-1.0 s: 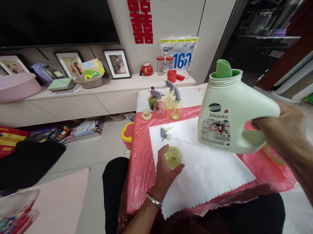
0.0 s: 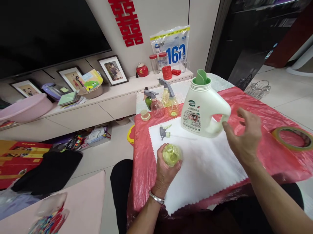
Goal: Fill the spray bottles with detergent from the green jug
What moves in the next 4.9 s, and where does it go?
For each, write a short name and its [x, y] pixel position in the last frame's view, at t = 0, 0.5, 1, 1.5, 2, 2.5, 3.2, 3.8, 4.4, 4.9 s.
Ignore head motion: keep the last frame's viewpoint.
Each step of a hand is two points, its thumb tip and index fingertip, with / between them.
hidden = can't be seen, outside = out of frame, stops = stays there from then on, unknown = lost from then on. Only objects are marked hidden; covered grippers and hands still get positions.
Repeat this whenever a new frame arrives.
grey and green trigger spray head: [164, 132] [164, 132] [165, 122] [208, 90] [181, 117] [169, 136] [175, 139] [174, 141] stops
left hand: [180, 159]/[166, 145] [182, 160]/[167, 145] [183, 160]/[167, 145] [183, 161]/[167, 144] [184, 160]/[167, 144] [185, 160]/[167, 145] [186, 161]/[168, 144] [186, 161]/[168, 144] [185, 158]/[171, 146] [185, 158]/[174, 150]
right hand: [223, 123]/[233, 111] [174, 136]/[176, 133] [165, 127]/[168, 125] [199, 112]/[195, 104] [176, 133]/[175, 127] [169, 147]/[167, 143] [172, 149]/[170, 144] [171, 150]/[171, 147] [167, 150]/[171, 146] [171, 152]/[168, 143]

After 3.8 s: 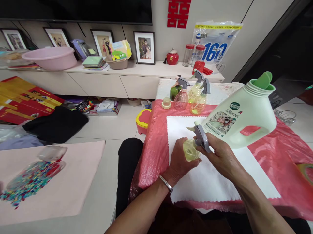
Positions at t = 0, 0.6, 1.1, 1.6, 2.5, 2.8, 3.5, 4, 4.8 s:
left hand: [200, 161]/[187, 139] [202, 158]/[189, 142] [204, 158]/[193, 146] unknown
right hand: [197, 145]/[196, 143] [193, 144]/[196, 142] [197, 147]/[192, 137] stops

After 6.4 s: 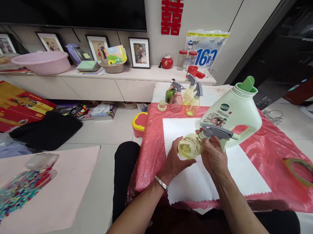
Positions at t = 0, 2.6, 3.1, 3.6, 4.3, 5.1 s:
round yellow spray bottle: [189, 146] [254, 111] stops
grey and green trigger spray head: [217, 133] [262, 101] stops
ribbed yellow spray bottle: [193, 107] [193, 107] [193, 107] [193, 107] [185, 138] [185, 146]
grey trigger spray head: [199, 90] [199, 90] [199, 90] [199, 90] [190, 115] [194, 132]
left hand: [198, 162]/[181, 138] [192, 159]/[193, 157] [189, 144]/[185, 140] [201, 100]/[197, 94] [194, 127]/[190, 122] [198, 150]/[190, 137]
right hand: [204, 139]/[202, 131] [263, 134]/[258, 131] [266, 139]/[262, 134] [263, 139]/[257, 134] [299, 145]/[287, 144] [189, 141]/[197, 124]

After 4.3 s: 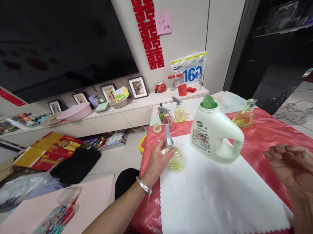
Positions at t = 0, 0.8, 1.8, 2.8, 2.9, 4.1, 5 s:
ribbed yellow spray bottle: [175, 160] [178, 168] [180, 170] stops
grey trigger spray head: [169, 137] [175, 154] [169, 155] [167, 160] [167, 160] [184, 145] [176, 149]
left hand: [175, 148]/[173, 143] [187, 172]/[178, 158] [186, 176]/[176, 157] [185, 178]/[175, 157] stops
right hand: [296, 153]/[289, 152] [170, 165]/[178, 144] [168, 167]/[173, 147] [171, 164]/[177, 142] [172, 163]/[177, 143] [193, 144]/[191, 146] [233, 148]/[244, 139]

